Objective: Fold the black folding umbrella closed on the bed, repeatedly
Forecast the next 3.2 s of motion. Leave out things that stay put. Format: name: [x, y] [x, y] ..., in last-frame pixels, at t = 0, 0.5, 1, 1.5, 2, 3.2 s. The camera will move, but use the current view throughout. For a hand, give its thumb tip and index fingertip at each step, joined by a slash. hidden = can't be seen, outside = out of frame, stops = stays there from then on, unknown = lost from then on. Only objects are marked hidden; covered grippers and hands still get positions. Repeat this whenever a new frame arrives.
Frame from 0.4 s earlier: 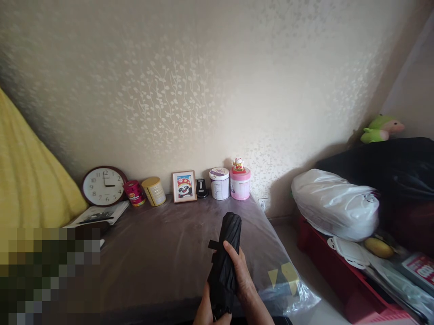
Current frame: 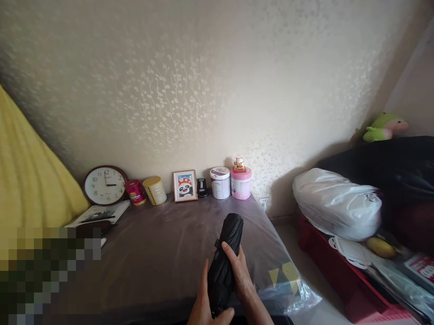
black folding umbrella: [224, 265] [219, 259] stops
left hand: [221, 306]/[207, 261] [211, 290]/[211, 257] [210, 289]/[216, 258] [209, 290]/[218, 264] [212, 297]/[206, 262] [200, 308]/[207, 268]
right hand: [225, 243]/[225, 241] [222, 248]/[228, 237] [230, 256]/[227, 259] [218, 252]/[217, 255] [222, 239]/[220, 239] [224, 252]/[222, 255]

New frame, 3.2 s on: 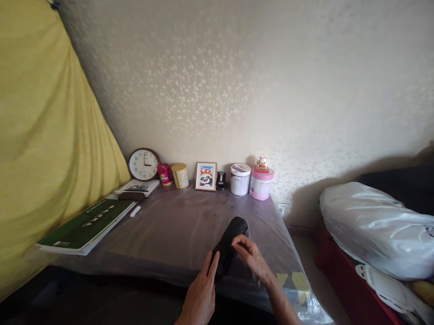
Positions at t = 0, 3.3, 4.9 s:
black folding umbrella: [227, 246] [235, 241] [248, 249]
left hand: [207, 284]/[217, 253] [222, 269]/[225, 250] [228, 278]/[237, 254]
right hand: [235, 244]/[233, 246] [266, 261]/[265, 265] [264, 236]/[267, 230]

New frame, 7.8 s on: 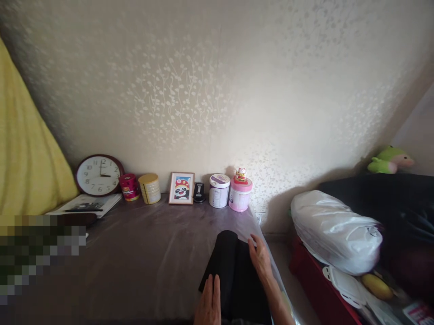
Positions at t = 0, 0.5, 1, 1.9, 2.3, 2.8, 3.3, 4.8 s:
left hand: [210, 305]/[218, 276] outside/[217, 277] outside/[216, 278] [208, 308]/[212, 286] [214, 312]/[222, 282] [205, 303]/[220, 274] [204, 300]/[215, 275] [207, 321]/[214, 275]
right hand: [250, 240]/[249, 235] [256, 262]/[255, 259] [226, 247]/[225, 245] [213, 252]/[213, 247] [212, 257]/[204, 258] [216, 259]/[210, 257] [222, 233]/[217, 231] [244, 248]/[242, 253]

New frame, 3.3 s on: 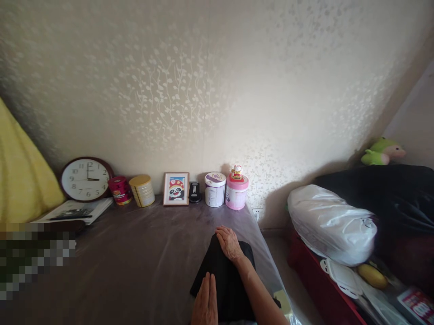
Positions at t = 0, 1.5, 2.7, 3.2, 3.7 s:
left hand: [202, 304]/[213, 277] outside/[212, 277] unknown
right hand: [219, 234]/[214, 232] [242, 249]/[240, 253] [209, 253]/[203, 255] [203, 265]/[197, 269] [213, 249]/[207, 247]

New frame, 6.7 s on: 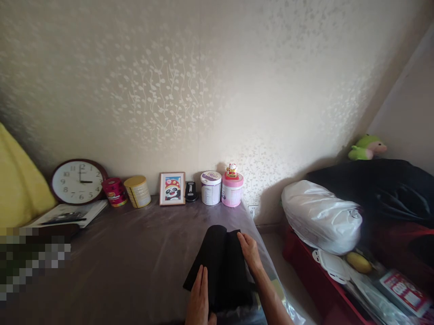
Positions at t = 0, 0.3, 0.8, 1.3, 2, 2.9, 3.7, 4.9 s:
left hand: [206, 317]/[206, 268] [206, 320]/[206, 270] [204, 320]/[205, 280] [207, 302]/[209, 286] [204, 307]/[210, 271] [199, 310]/[208, 271] [195, 305]/[198, 264] [200, 318]/[206, 273]
right hand: [239, 232]/[236, 240] [227, 227]/[224, 232] [212, 232]/[211, 233] [205, 244]/[202, 248] [208, 252]/[202, 253] [215, 238]/[209, 233] [243, 243]/[239, 242] [217, 232]/[217, 230]

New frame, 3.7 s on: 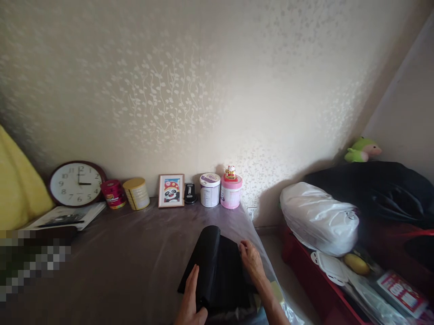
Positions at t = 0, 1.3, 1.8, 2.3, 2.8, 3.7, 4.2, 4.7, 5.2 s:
left hand: [194, 307]/[197, 266] [199, 321]/[205, 275] [200, 319]/[202, 284] unknown
right hand: [242, 245]/[238, 244] [216, 234]/[216, 232] [207, 239]/[205, 240] [205, 244]/[201, 248] [203, 251]/[197, 252] [227, 256]/[221, 244] [238, 241]/[235, 241] [237, 240]/[235, 245] [236, 241]/[234, 247]

